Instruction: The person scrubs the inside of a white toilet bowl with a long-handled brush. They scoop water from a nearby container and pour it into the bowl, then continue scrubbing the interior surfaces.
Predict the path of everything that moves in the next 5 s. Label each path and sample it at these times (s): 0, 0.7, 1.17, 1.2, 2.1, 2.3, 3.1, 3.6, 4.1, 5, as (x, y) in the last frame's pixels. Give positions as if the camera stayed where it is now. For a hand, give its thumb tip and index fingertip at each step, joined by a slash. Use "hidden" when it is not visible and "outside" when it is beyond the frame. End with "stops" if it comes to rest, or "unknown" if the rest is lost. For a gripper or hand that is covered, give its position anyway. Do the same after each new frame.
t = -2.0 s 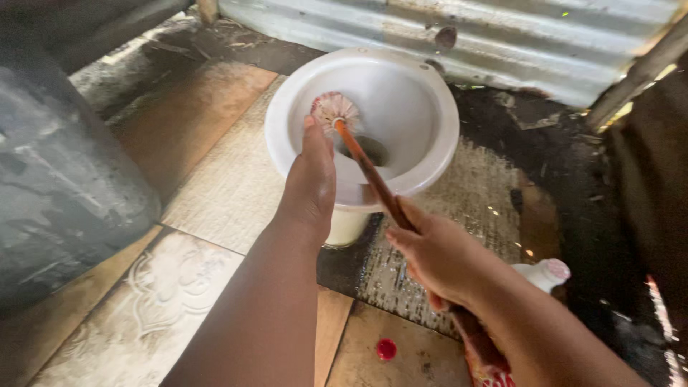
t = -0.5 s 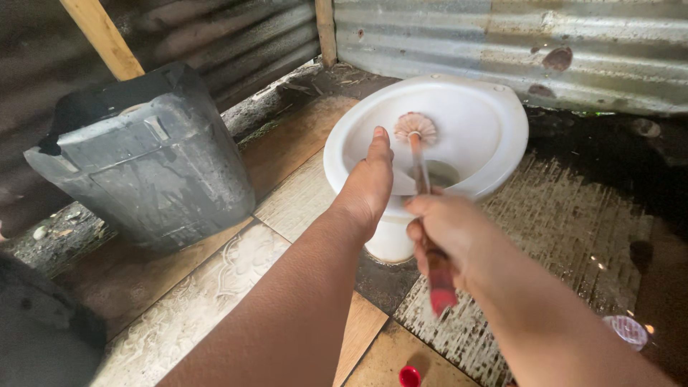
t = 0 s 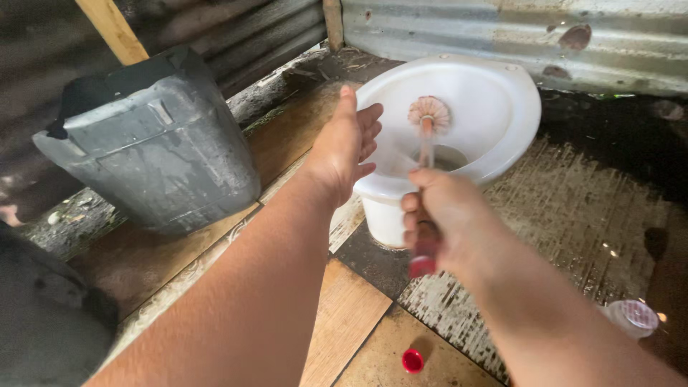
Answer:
long-handled toilet brush: (426, 163) (382, 189) (382, 195) (383, 195) (379, 175) (378, 159) (390, 166) (379, 159) (374, 164) (361, 166)
left hand: (344, 91)/(375, 111) (292, 111)/(340, 129) (382, 153)/(394, 174) (389, 163)/(397, 184) (375, 168)/(392, 183) (378, 134)/(383, 156) (350, 101)/(359, 146) (349, 89)/(372, 142) (373, 102)/(395, 167) (350, 97)/(366, 148)
right hand: (416, 176)/(406, 185) (370, 205)/(365, 208) (380, 185)/(363, 204) (381, 182)/(365, 206) (349, 171)/(329, 176) (369, 170)/(355, 177) (372, 170)/(369, 182) (368, 176)/(360, 179) (352, 169)/(350, 168) (339, 171)/(335, 165)

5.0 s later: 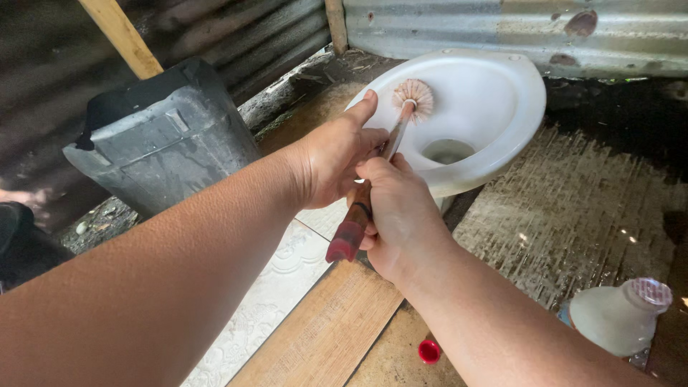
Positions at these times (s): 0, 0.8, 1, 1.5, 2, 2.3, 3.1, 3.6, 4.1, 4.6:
long-handled toilet brush: (385, 157) (408, 146) (387, 153) (374, 166) (364, 172) (446, 162) (381, 157) (384, 167) (375, 156) (369, 153)
left hand: (372, 92)/(388, 142) (359, 91)/(381, 140) (353, 90)/(378, 141) (351, 93)/(382, 150) (345, 99)/(371, 152) (346, 99)/(370, 144) (344, 83)/(385, 142) (395, 175)/(396, 184) (361, 165)/(356, 166) (350, 163)/(350, 160)
right hand: (364, 162)/(359, 158) (385, 154)/(385, 148) (370, 173)/(367, 164) (350, 185)/(351, 177) (340, 189)/(333, 182) (438, 139)/(438, 143) (378, 159)/(369, 162) (382, 181)/(353, 189) (416, 147)/(404, 154) (454, 127)/(425, 141)

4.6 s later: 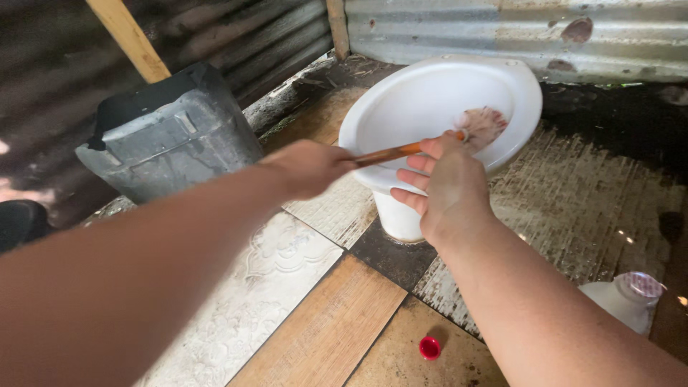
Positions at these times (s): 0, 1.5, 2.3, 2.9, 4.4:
long-handled toilet brush: (368, 159) (406, 144) (405, 162) (404, 172) (409, 172)
left hand: (349, 168)/(350, 165) (400, 155)/(406, 144) (396, 171)/(403, 169) (398, 182)/(404, 173) (407, 174)/(418, 178)
right hand: (448, 135)/(421, 148) (480, 126)/(449, 140) (473, 118)/(443, 141) (470, 128)/(433, 147) (476, 145)/(438, 160)

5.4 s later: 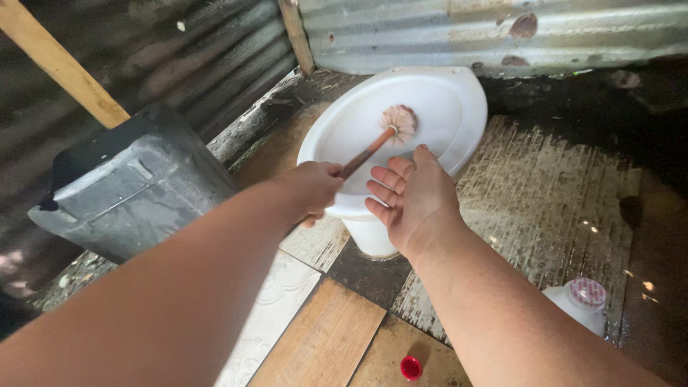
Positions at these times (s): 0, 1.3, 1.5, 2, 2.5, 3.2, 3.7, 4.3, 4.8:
long-handled toilet brush: (344, 173) (289, 186) (322, 195) (310, 195) (321, 193) (366, 171) (366, 182) (369, 192) (359, 189)
left hand: (341, 182)/(346, 174) (279, 205)/(291, 198) (310, 211)/(323, 195) (289, 206)/(301, 194) (307, 205)/(321, 195) (337, 171)/(362, 186) (310, 128)/(336, 151) (306, 132)/(330, 158) (295, 122)/(323, 152)
right hand: (425, 146)/(390, 164) (432, 145)/(395, 163) (416, 148)/(382, 170) (418, 152)/(389, 171) (413, 154)/(380, 174) (356, 167)/(343, 174) (356, 175)/(347, 182) (355, 188)/(352, 194) (343, 190)/(341, 196)

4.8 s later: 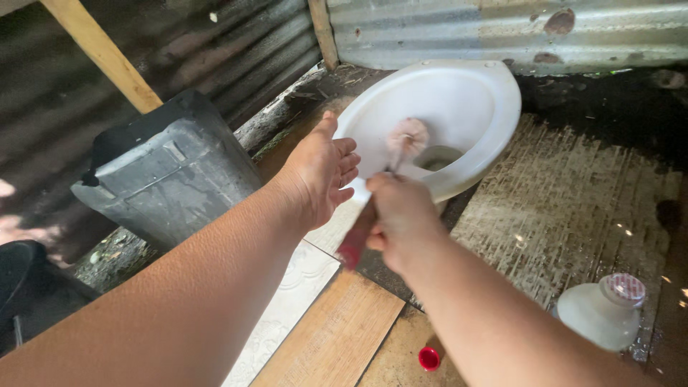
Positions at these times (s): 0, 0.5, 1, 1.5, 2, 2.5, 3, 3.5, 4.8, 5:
long-handled toilet brush: (385, 181) (365, 175) (369, 170) (365, 176) (378, 180) (400, 161) (407, 158) (413, 162) (380, 191) (385, 189)
left hand: (327, 113)/(349, 145) (318, 110)/(349, 142) (318, 110)/(350, 144) (322, 116)/(356, 148) (319, 118)/(351, 151) (324, 117)/(357, 149) (327, 118)/(358, 150) (320, 116)/(352, 150) (304, 123)/(337, 146) (309, 122)/(342, 147)
right hand: (369, 181)/(366, 187) (353, 179)/(347, 186) (362, 175)/(355, 181) (353, 178)/(345, 183) (366, 179)/(359, 182) (382, 164)/(377, 165) (389, 165)/(384, 163) (397, 162)/(394, 163) (386, 257)/(393, 205) (397, 252)/(399, 202)

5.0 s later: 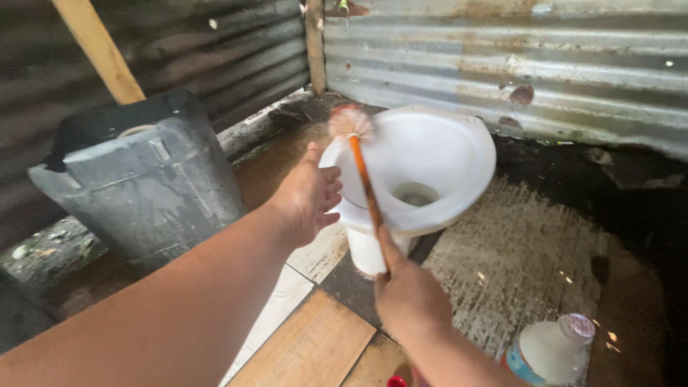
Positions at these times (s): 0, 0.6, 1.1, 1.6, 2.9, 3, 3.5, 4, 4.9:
long-handled toilet brush: (376, 217) (413, 213) (405, 230) (415, 220) (399, 222) (394, 232) (363, 218) (328, 234) (333, 229)
left hand: (314, 143)/(337, 171) (316, 146)/(337, 173) (320, 151)/(340, 177) (333, 149)/(354, 176) (335, 151)/(354, 178) (321, 153)/(341, 179) (313, 160)/(339, 189) (300, 169)/(330, 203) (295, 149)/(324, 182)
right hand: (382, 279)/(387, 231) (403, 243)/(422, 196) (394, 262)/(417, 221) (400, 239)/(423, 208) (386, 235)/(379, 229) (384, 241)/(382, 243) (353, 213)/(343, 216) (316, 224)/(305, 243) (326, 226)/(308, 241)

